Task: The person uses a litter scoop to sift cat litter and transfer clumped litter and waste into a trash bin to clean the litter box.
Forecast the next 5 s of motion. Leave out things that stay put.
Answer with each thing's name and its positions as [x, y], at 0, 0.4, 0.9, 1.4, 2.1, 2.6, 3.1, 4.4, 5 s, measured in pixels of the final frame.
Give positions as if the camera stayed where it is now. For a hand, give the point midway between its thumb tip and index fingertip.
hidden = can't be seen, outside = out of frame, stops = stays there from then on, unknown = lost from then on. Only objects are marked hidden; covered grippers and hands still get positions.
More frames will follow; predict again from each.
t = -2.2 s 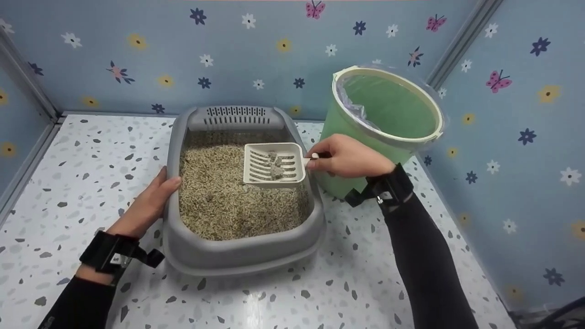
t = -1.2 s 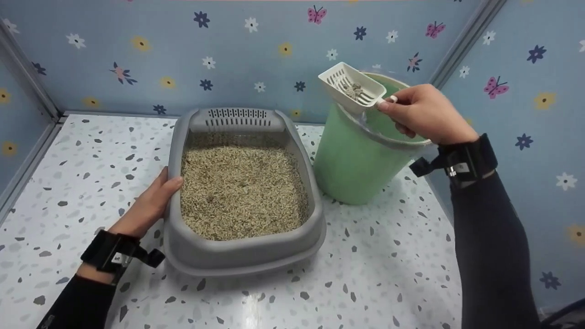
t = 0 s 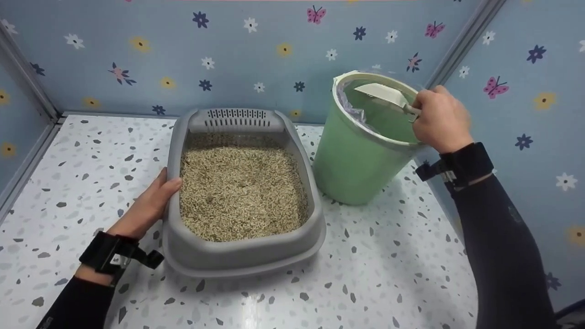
white slotted litter scoop: [388, 97] [389, 95] [336, 99] [271, 153] [263, 162] [252, 168] [251, 173] [246, 171] [240, 183]
right hand: [413, 115] [405, 112] [354, 117] [295, 144] [262, 138] [251, 142] [251, 146] [251, 150] [247, 167]

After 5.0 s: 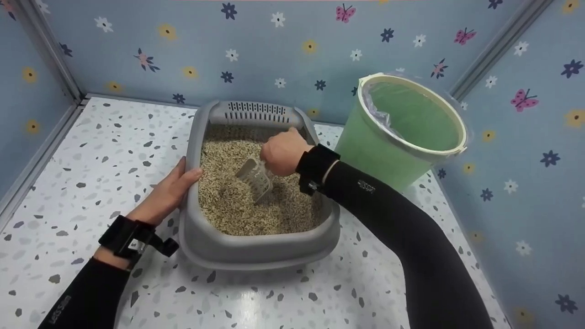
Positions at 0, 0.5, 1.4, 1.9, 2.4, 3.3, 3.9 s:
white slotted litter scoop: [257, 177] [240, 187] [229, 180] [229, 173] [237, 161] [253, 147] [277, 143]
right hand: [265, 162] [250, 181] [249, 176] [253, 167] [265, 160] [282, 156] [302, 154]

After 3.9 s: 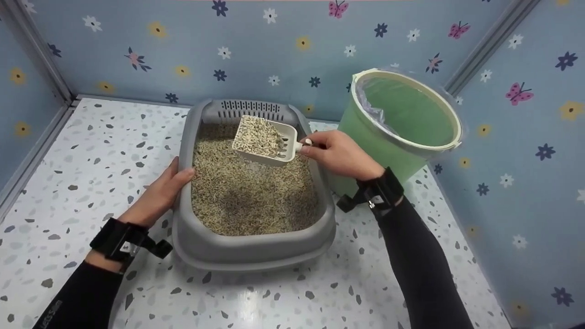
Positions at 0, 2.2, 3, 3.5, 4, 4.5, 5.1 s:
white slotted litter scoop: [271, 142] hidden [293, 167] [282, 167] [286, 170] [298, 149] [373, 89]

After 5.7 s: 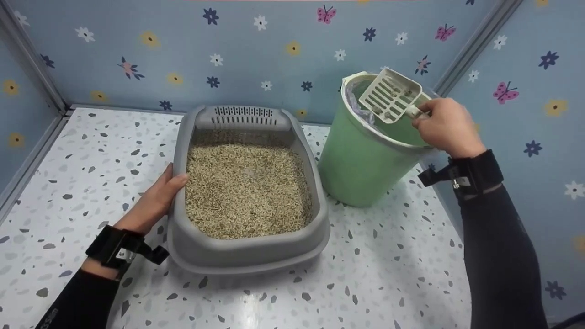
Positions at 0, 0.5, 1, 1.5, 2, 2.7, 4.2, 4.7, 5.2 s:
white slotted litter scoop: [395, 98] [390, 99] [383, 90] [298, 114] [254, 167] [250, 181] stops
gray litter box: [248, 189] [248, 189] [248, 189] [248, 189] [248, 189] [248, 189] [248, 189] [240, 182] [230, 181]
left hand: [173, 161] [173, 162] [175, 161] [174, 161] [174, 161] [173, 162] [189, 193] [167, 175] [144, 182]
right hand: [407, 116] [413, 120] [401, 112] [320, 132] [274, 172] [263, 176] [314, 189] [306, 197] [300, 179]

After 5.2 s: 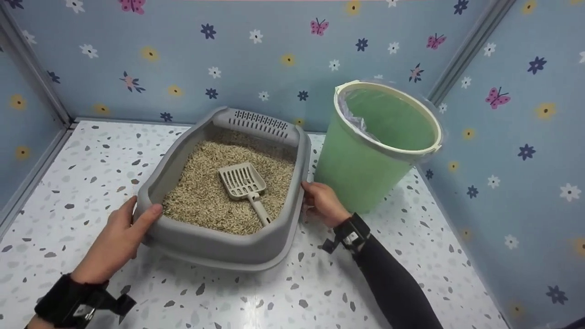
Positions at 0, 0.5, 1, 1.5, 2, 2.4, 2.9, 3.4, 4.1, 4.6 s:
gray litter box: [227, 188] [219, 188] [219, 188] [216, 186] [217, 187] [224, 181] [225, 181] [223, 174] stops
left hand: [142, 190] [117, 170] [136, 197] unknown
right hand: [296, 186] [285, 199] [297, 181] [295, 193] [305, 185] [313, 192] [318, 188] [316, 185] [308, 191] [306, 186]

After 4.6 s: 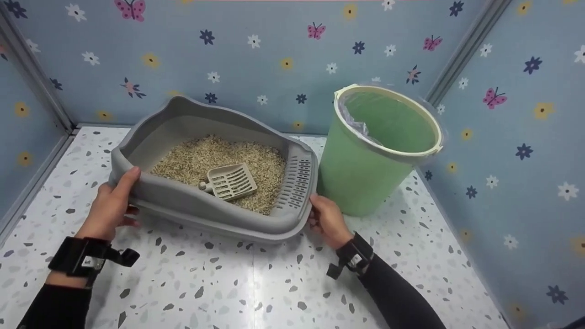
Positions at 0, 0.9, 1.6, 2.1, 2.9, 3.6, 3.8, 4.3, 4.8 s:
gray litter box: [217, 171] [220, 174] [222, 176] [221, 177] [227, 178] [234, 177] stops
left hand: [128, 173] [146, 169] [166, 174] [172, 182] [168, 179] [168, 172] [168, 179] stops

